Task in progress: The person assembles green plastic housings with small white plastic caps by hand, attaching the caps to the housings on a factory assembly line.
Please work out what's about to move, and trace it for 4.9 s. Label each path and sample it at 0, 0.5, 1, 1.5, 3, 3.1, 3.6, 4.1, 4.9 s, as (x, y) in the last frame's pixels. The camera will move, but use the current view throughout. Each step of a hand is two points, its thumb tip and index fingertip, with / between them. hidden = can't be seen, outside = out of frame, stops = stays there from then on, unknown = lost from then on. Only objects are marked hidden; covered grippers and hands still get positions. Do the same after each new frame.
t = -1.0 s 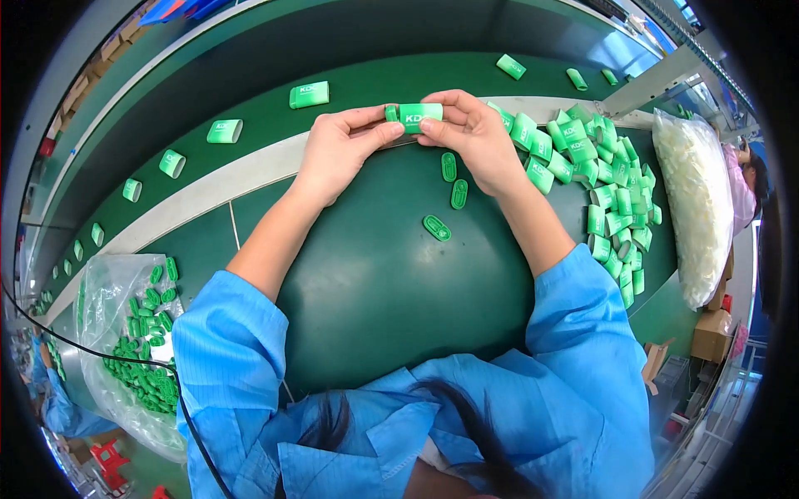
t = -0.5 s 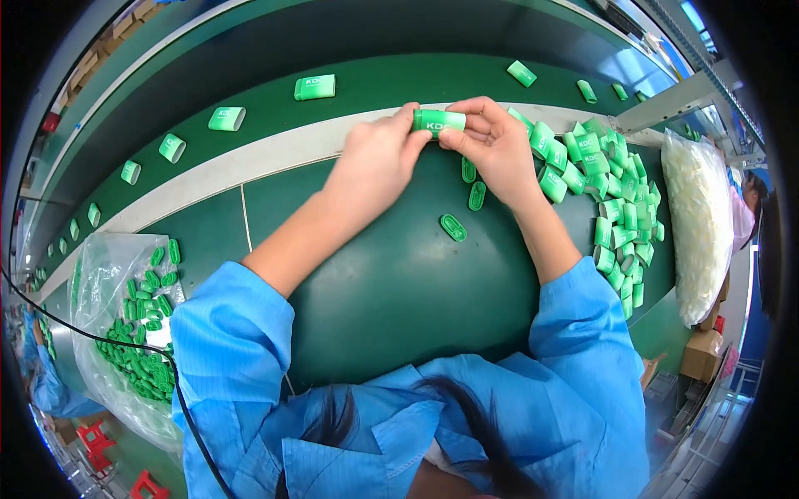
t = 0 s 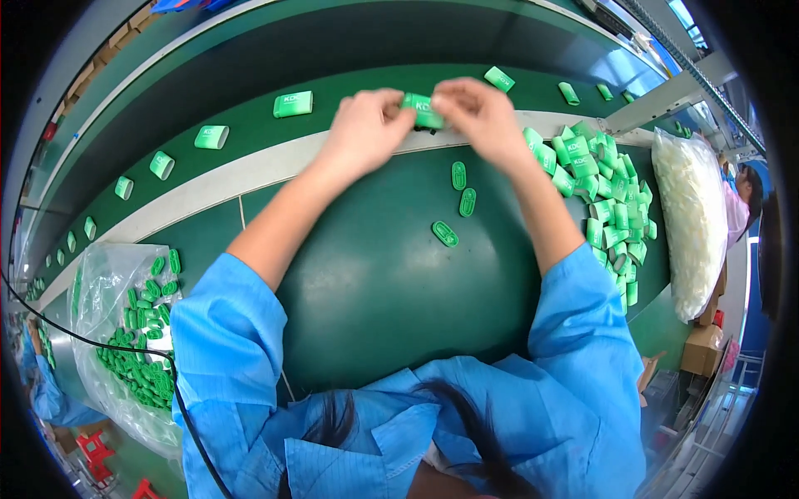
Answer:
green plastic housing: (422, 110) (320, 101) stops
green plastic housing: (499, 79) (496, 76) (455, 139) (457, 134) (454, 116) (414, 89) (365, 76) stops
green plastic housing: (568, 94) (568, 94) (568, 94) (568, 94) (568, 94) (568, 94) (568, 94) (506, 76) (477, 131)
green oval cap: (444, 233) (444, 233) (410, 140) (427, 132) hidden hidden hidden hidden hidden
green oval cap: (458, 175) (458, 175) (458, 175) (458, 175) (458, 175) (458, 175) (440, 156) (421, 138) (424, 120)
green oval cap: (467, 202) (467, 202) (467, 202) (467, 202) (467, 202) (467, 202) (437, 163) (452, 177) (452, 177)
left hand: (408, 113)/(401, 101) (439, 227)/(458, 192) (424, 156)/(430, 125) (420, 131)/(425, 112) (432, 115)/(425, 101) (402, 83)/(390, 73) (418, 143)/(409, 146) (419, 147)/(422, 128) (429, 130)/(426, 115)
right hand: (435, 103)/(439, 96) (490, 84)/(495, 62) (448, 150)/(445, 127) (454, 141)/(450, 125) (461, 140)/(469, 111) (467, 168)/(486, 116) (428, 181)/(436, 128) (493, 83)/(501, 68) (447, 139)/(440, 121)

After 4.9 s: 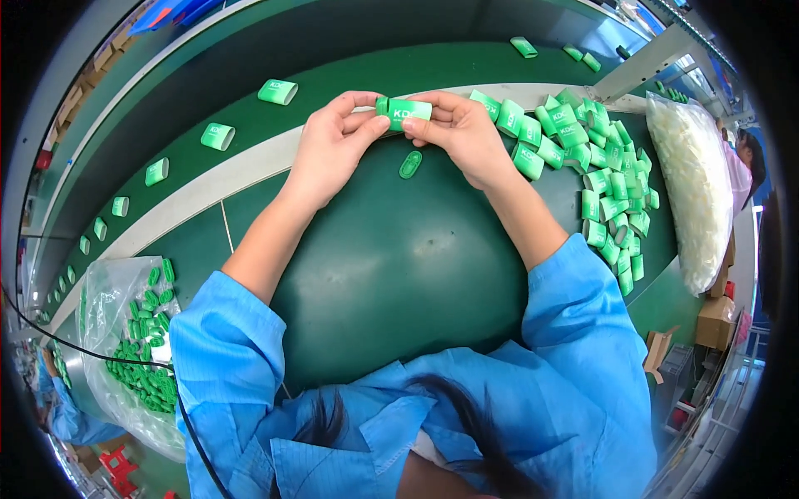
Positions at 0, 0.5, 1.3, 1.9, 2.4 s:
green plastic housing: (409, 114) (394, 119) (301, 95) stops
green plastic housing: (484, 105) (484, 105) (484, 107) (409, 113) (409, 115)
green oval cap: (411, 163) (411, 163) (411, 163) (385, 122) (384, 123)
left hand: (385, 119)/(383, 103) (390, 140)/(384, 108) (390, 114)/(376, 109) (383, 129)/(389, 105) (387, 125)/(386, 112)
right hand: (405, 125)/(399, 108) (411, 129)/(406, 107) (489, 119)/(481, 88) (414, 115)/(406, 107) (414, 119)/(408, 104)

